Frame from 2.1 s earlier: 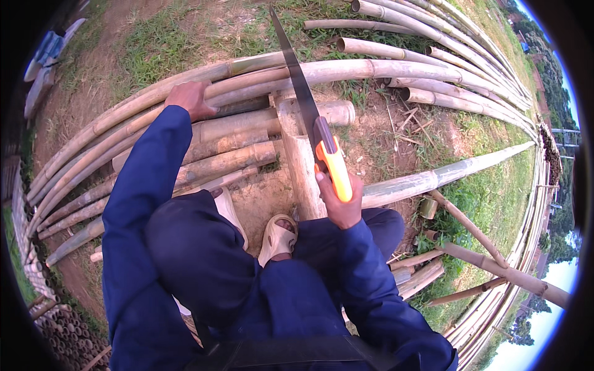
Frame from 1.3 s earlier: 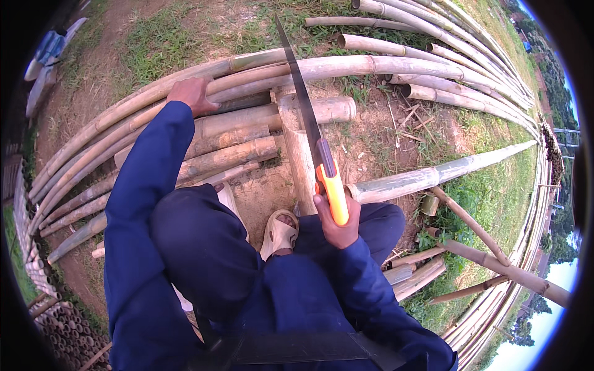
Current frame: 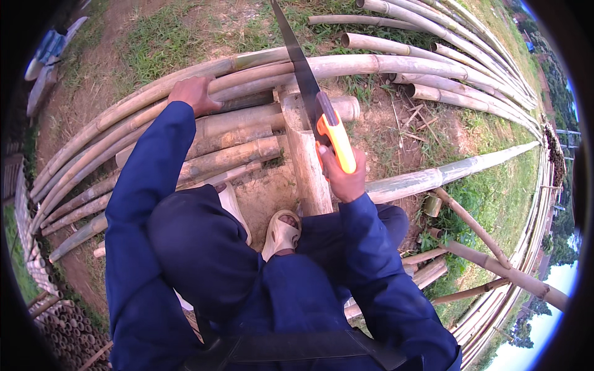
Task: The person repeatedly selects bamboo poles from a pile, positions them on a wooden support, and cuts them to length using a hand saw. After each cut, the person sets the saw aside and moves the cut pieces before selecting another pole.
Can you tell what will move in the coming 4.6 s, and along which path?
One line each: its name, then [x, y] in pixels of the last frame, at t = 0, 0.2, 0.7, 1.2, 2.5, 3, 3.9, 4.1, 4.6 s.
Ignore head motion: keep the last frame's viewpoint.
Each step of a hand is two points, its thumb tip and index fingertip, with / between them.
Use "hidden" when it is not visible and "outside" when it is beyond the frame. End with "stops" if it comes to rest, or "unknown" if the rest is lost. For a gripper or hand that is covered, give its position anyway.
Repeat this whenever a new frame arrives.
hand saw with orange handle: [314, 97] [313, 111] [308, 82] [308, 78] [308, 83] [310, 81] [308, 81] [307, 80] [291, 89]
thin tan bamboo measuring pole: [160, 109] [159, 108] [156, 109] [140, 128] [118, 116] [101, 133] [128, 107] [140, 111] [140, 111]
long thick bamboo pole: [329, 66] [334, 65] [336, 65] [328, 66] [328, 66] [328, 66] [328, 66] [328, 66] [316, 73]
left hand: [218, 105]/[211, 78] [217, 106]/[212, 78] [220, 102]/[211, 76] [208, 115]/[193, 98] [186, 82]/[184, 73] [164, 91]/[166, 84] [192, 83]/[181, 82] [225, 96]/[214, 72] [210, 115]/[208, 90]
right hand: [321, 161]/[322, 160] [318, 178]/[321, 179] [314, 128]/[316, 131] [315, 127]/[318, 134] [317, 127]/[322, 139] [324, 124]/[329, 132] [317, 133]/[322, 144] [315, 134]/[322, 146] [301, 146]/[304, 154]

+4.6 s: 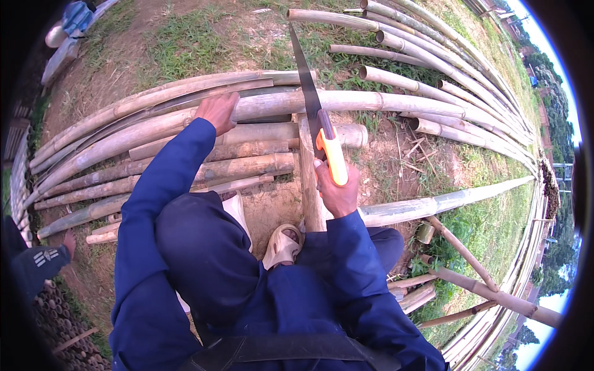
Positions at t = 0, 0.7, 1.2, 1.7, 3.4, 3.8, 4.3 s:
hand saw with orange handle: [316, 111] [313, 170] [310, 143] [310, 136] [307, 141] [313, 185] [314, 194]
left hand: [231, 123]/[233, 100] [227, 124]/[226, 103] [228, 122]/[226, 102] [228, 123]/[226, 101] [242, 106]/[224, 102] stops
right hand: [318, 164]/[319, 171] [314, 240]/[317, 238] [311, 204]/[313, 206] [309, 201]/[311, 206] [309, 219]/[311, 216] [315, 241]/[317, 233] [314, 254]/[318, 243]

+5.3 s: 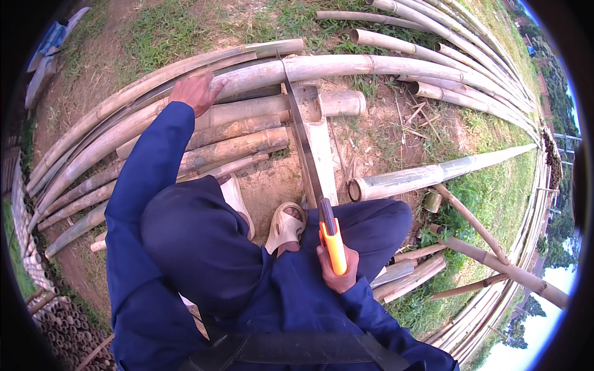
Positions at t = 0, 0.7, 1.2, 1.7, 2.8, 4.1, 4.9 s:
hand saw with orange handle: [314, 172] [299, 125] [321, 139] [320, 161] [306, 155] [399, 134] [368, 147]
long thick bamboo pole: [322, 65] [317, 65] [313, 68] [309, 67] [317, 65] [376, 63] [422, 67]
left hand: [225, 81]/[207, 78] [225, 83]/[208, 84] [234, 81]/[217, 85] [230, 81]/[213, 85] [224, 82]/[208, 83] [227, 93]/[216, 76] [323, 78]/[318, 57]
right hand: [318, 237]/[320, 224] [304, 181]/[306, 182] [321, 209]/[321, 210] [322, 229]/[322, 222] [311, 215]/[311, 210] [368, 196]/[367, 195] [328, 169]/[342, 163]

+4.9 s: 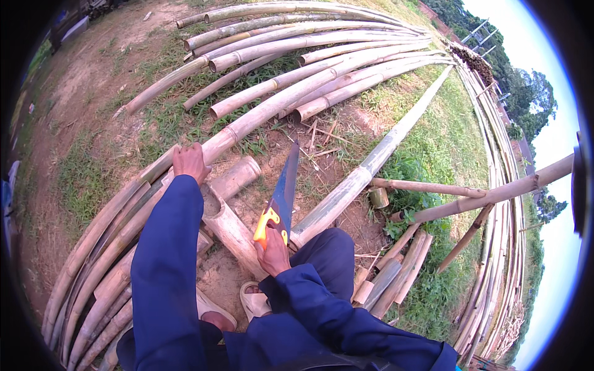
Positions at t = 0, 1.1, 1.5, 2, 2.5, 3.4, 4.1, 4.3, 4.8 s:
hand saw with orange handle: [281, 199] [281, 205] [275, 207] [251, 254] stops
thin tan bamboo measuring pole: [97, 249] [97, 249] [97, 249] [97, 249] [97, 249] [97, 249] [92, 260] [89, 278] [104, 284]
long thick bamboo pole: [274, 105] [207, 138] [203, 150] [250, 119] [245, 119] [210, 200] [149, 261] stops
left hand: [209, 168]/[195, 153] [90, 285]/[77, 264] [102, 228]/[93, 204] [209, 166]/[189, 142] [193, 176]/[179, 155] [116, 338]/[95, 319] [130, 352]/[136, 330] [111, 318]/[116, 307] [95, 281]/[98, 274]
right hand: [255, 241]/[264, 229] [251, 245]/[257, 227] [243, 247]/[254, 225] [219, 250]/[224, 219] [235, 260]/[235, 232] [204, 257]/[200, 221] [149, 196]/[144, 179] [145, 215]/[139, 197] [172, 229]/[168, 218]

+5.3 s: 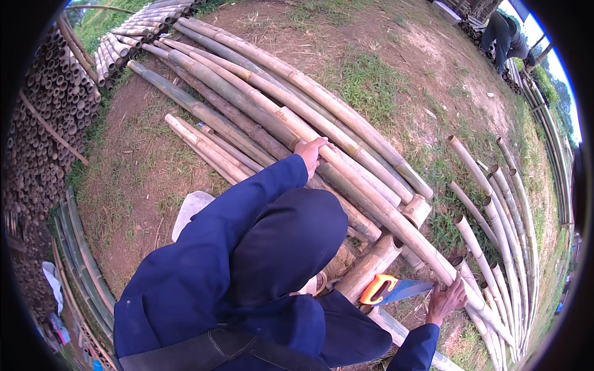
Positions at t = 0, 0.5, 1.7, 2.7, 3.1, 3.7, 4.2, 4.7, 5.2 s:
thin tan bamboo measuring pole: [332, 156] [351, 171] [345, 166] [346, 168] [354, 176] [375, 198] [350, 180] [315, 150] [297, 145]
left hand: [322, 135]/[327, 139] [367, 176]/[376, 173] [376, 199]/[384, 203] [356, 171]/[355, 170] [355, 169]/[355, 171] [372, 213]/[385, 190] [366, 207]/[378, 198] [300, 161]/[318, 145] [266, 136]/[271, 113]
right hand: [440, 283]/[457, 276] [456, 302]/[467, 294] [439, 286]/[446, 284] [450, 291]/[461, 282] [445, 280]/[453, 268] [437, 267]/[443, 258] [430, 272]/[442, 255] [399, 241]/[409, 220] [348, 200]/[359, 177]

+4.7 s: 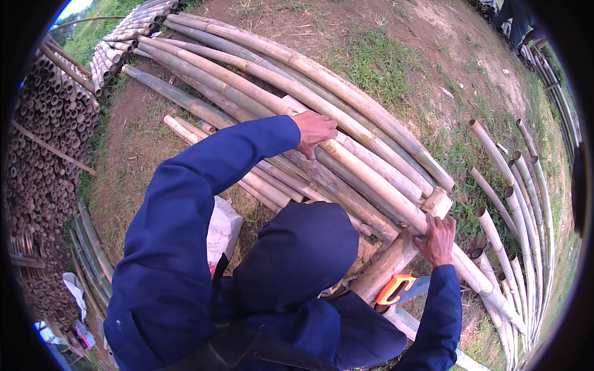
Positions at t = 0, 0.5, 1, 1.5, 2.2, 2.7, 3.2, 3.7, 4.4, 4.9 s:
thin tan bamboo measuring pole: [325, 141] [304, 135] [310, 138] [301, 133] [298, 136] [304, 135] [335, 150] [378, 184] [321, 147] [319, 144]
left hand: [309, 155]/[327, 137] [270, 129]/[273, 104] [271, 120]/[272, 103] [257, 117]/[260, 99] [258, 120]/[260, 100] [268, 115]/[265, 94] [272, 118]/[269, 95] [362, 197]/[381, 169] [355, 200]/[365, 179] [311, 162]/[325, 141]
right hand: [418, 238]/[428, 215] [363, 195]/[374, 170] [384, 218]/[388, 201] [381, 209]/[386, 190] [382, 215]/[386, 196] [390, 208]/[393, 189] [382, 199]/[389, 184] [379, 196]/[389, 180] [400, 233]/[412, 209] [360, 195]/[370, 170]

